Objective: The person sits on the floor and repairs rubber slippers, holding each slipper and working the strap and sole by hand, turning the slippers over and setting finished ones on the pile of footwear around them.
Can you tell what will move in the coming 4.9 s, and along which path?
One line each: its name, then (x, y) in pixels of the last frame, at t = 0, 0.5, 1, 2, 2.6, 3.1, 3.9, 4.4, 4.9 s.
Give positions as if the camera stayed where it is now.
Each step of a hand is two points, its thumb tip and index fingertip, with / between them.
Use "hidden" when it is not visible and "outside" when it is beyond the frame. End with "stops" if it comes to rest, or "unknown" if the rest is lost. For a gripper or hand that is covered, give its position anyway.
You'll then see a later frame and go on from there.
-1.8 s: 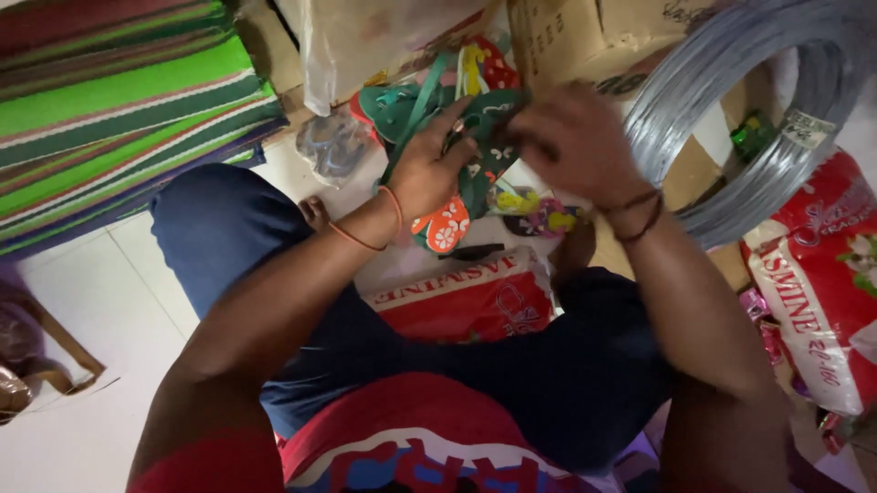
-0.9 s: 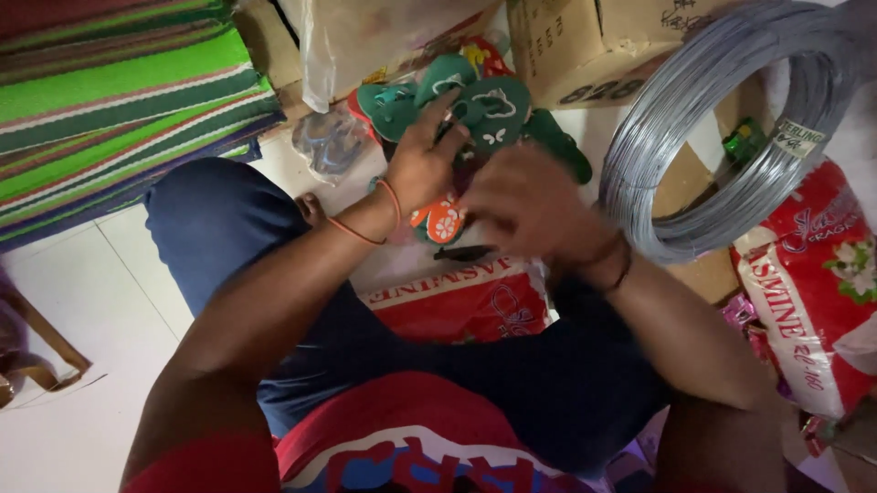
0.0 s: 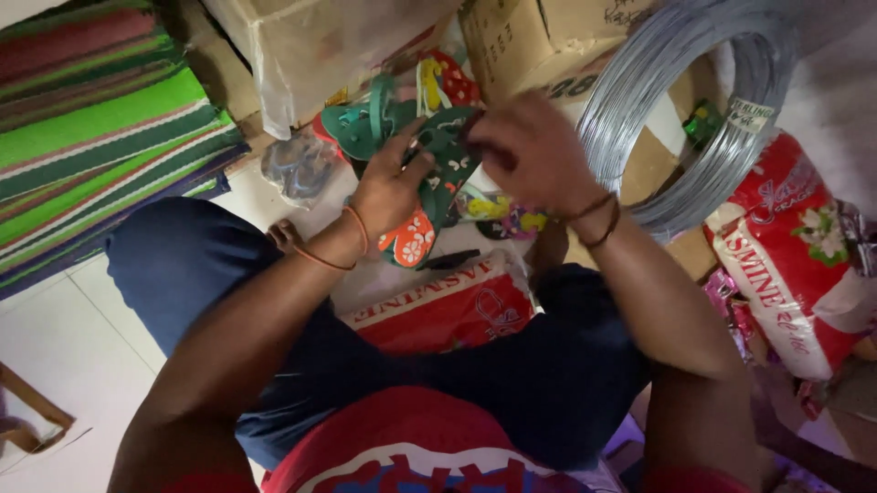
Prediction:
green flip-flop with orange heel print: (433, 181) (436, 178) (432, 175) (430, 166) (429, 161) (405, 139) (431, 160) (452, 179) (425, 146)
green flip-flop with orange heel print: (380, 126) (381, 137) (379, 116) (393, 116) (386, 114) (323, 106) (363, 126) (408, 124) (473, 113)
dark maroon cloth: (486, 140) (498, 131) (461, 153) (441, 177) (462, 193) (427, 215) (420, 202) (533, 165) (524, 133)
left hand: (433, 157)/(431, 116) (433, 158)/(431, 118) (426, 157)/(427, 117) (416, 151)/(414, 113) (413, 146)/(413, 112) (383, 127)/(368, 88) (427, 144)/(422, 110) (451, 169)/(457, 117) (489, 188)/(454, 148)
right hand: (477, 162)/(468, 138) (492, 137)/(483, 115) (470, 174)/(461, 158) (451, 200)/(442, 183) (457, 198)/(448, 184) (436, 235)/(420, 222) (430, 219)/(414, 204) (517, 116)/(506, 114) (484, 117)/(514, 89)

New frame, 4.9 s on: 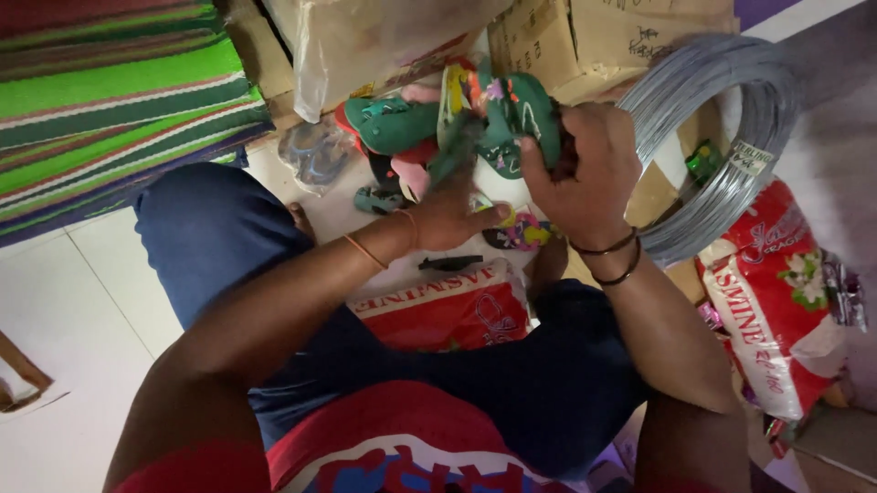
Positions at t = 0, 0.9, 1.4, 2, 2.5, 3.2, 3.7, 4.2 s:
green flip-flop with orange heel print: (456, 151) (441, 97) (445, 104) (418, 109) (440, 127) (447, 165) (445, 171) (445, 172)
green flip-flop with orange heel print: (518, 126) hidden hidden (339, 85) hidden hidden (358, 174) hidden
dark maroon cloth: (565, 153) (482, 187) (487, 184) (518, 146) (438, 182) (475, 154) (478, 160) (472, 163)
left hand: (515, 201)/(481, 158) (423, 97)/(440, 89) (429, 96)/(439, 82) (424, 102)/(394, 96) (448, 137)/(443, 123) (458, 152)/(450, 147) (457, 155)/(442, 154) (459, 156)/(439, 146)
right hand: (527, 131)/(563, 110) (436, 194)/(471, 150) (434, 200)/(469, 154) (498, 166)/(509, 123) (449, 206)/(431, 196) (485, 165)/(473, 156) (490, 179)/(471, 159) (478, 184)/(467, 166)

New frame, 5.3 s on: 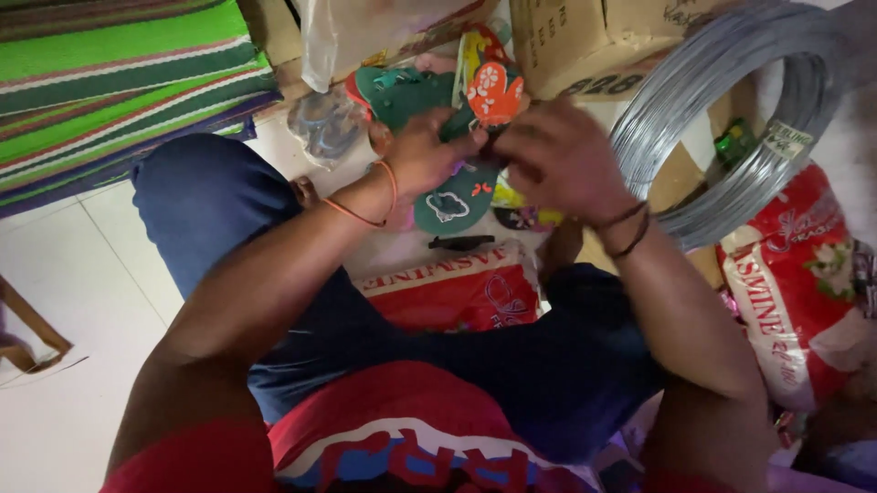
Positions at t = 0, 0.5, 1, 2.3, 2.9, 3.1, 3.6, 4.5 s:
green flip-flop with orange heel print: (471, 151) (481, 170) (482, 184) (485, 167) (479, 179) (488, 171) (492, 167) (503, 154)
green flip-flop with orange heel print: hidden hidden hidden (423, 135) (416, 152) (412, 153) hidden hidden
dark maroon cloth: (499, 144) (548, 146) (564, 134) (531, 131) (481, 171) (552, 117) (559, 125) (594, 128)
left hand: (486, 137)/(473, 144) (504, 149)/(495, 154) (495, 161)/(517, 125) (487, 195)/(490, 114) (488, 192)/(500, 127) (487, 200)/(500, 122) (488, 201)/(500, 120) (491, 195)/(514, 106)
right hand: (505, 170)/(490, 150) (534, 155)/(526, 134) (561, 143)/(558, 130) (532, 153)/(525, 135) (495, 173)/(483, 155) (540, 127)/(537, 106) (553, 131)/(548, 116) (548, 156)/(565, 112)

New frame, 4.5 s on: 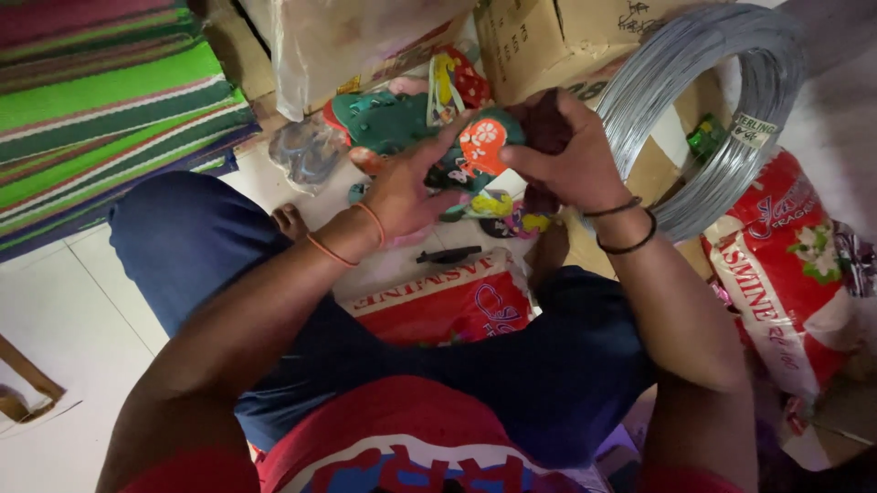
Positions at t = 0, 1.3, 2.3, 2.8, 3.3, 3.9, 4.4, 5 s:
green flip-flop with orange heel print: (463, 162) (454, 137) (472, 153) (456, 161) (457, 180) (461, 177) (461, 157) (464, 161)
dark maroon cloth: (545, 126) (445, 151) (417, 251) (433, 195) (505, 148) (476, 167) (551, 128) (489, 223)
left hand: (458, 203)/(467, 114) (421, 135)/(461, 147) (462, 136)/(463, 151) (428, 157)/(437, 172) (435, 167)/(457, 181) (440, 165)/(455, 184) (427, 145)/(456, 159) (436, 144)/(466, 181)
right hand: (506, 158)/(517, 114) (449, 165)/(469, 158) (422, 274)/(415, 267) (439, 229)/(428, 208) (489, 160)/(483, 146) (489, 195)/(474, 191) (531, 142)/(535, 112) (460, 205)/(458, 202)

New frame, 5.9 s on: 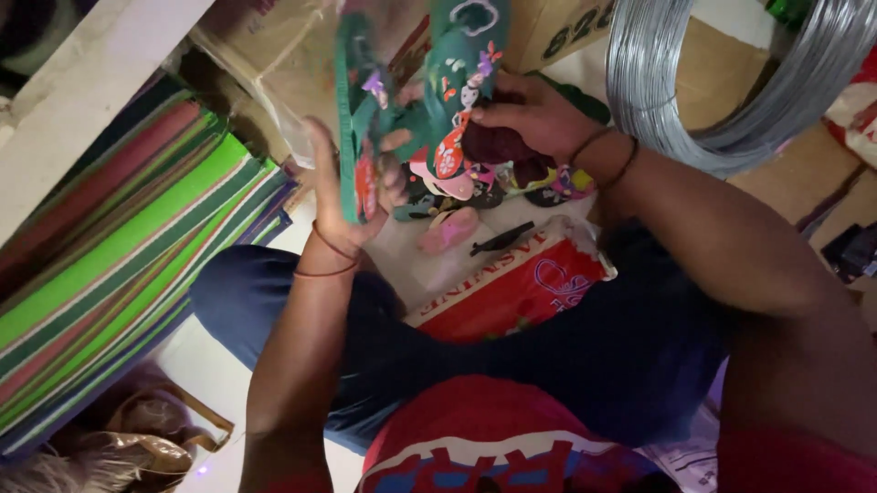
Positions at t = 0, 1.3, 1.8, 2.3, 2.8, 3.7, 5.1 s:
green flip-flop with orange heel print: (359, 120) (362, 136) (370, 129) (378, 123) (385, 116) (402, 120) hidden
green flip-flop with orange heel print: (460, 75) (399, 131) (401, 145) (426, 158) (421, 159) (423, 163) (429, 171)
dark maroon cloth: (496, 145) (442, 200) (464, 170) (432, 230) (430, 188) (431, 178) (441, 165)
left hand: (304, 131)/(398, 137) (399, 144)/(376, 115) (401, 153)/(385, 111) (422, 160)/(414, 126) (415, 159)/(410, 124) (414, 164)/(406, 128) (423, 167)/(416, 133)
right hand: (481, 118)/(464, 97) (409, 192)/(422, 175) (434, 184)/(444, 166) (425, 222)/(409, 200) (433, 195)/(422, 182) (447, 191)/(439, 182) (453, 171)/(442, 161)

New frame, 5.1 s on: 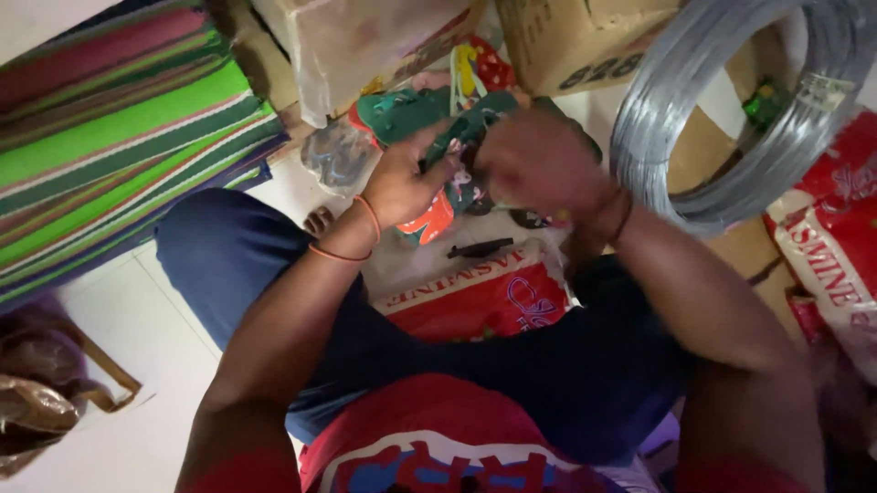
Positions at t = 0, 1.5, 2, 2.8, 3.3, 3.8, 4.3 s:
green flip-flop with orange heel print: hidden hidden hidden hidden (393, 122) (373, 159) (352, 131)
green flip-flop with orange heel print: (459, 167) (465, 177) (460, 175) (463, 168) (432, 131) (438, 136) (426, 134)
dark maroon cloth: (477, 164) (532, 119) (510, 134) (527, 111) (416, 211) (422, 171) (430, 159)
left hand: (456, 161)/(454, 125) (455, 171)/(454, 130) (459, 168)/(456, 131) (450, 167)/(451, 138) (408, 107)/(422, 113) (429, 135)/(430, 122) (436, 128)/(426, 121)
right hand: (487, 173)/(481, 160) (519, 131)/(522, 115) (500, 151)/(501, 131) (522, 120)/(522, 105) (430, 243)/(422, 216) (433, 210)/(422, 194) (438, 188)/(427, 172)

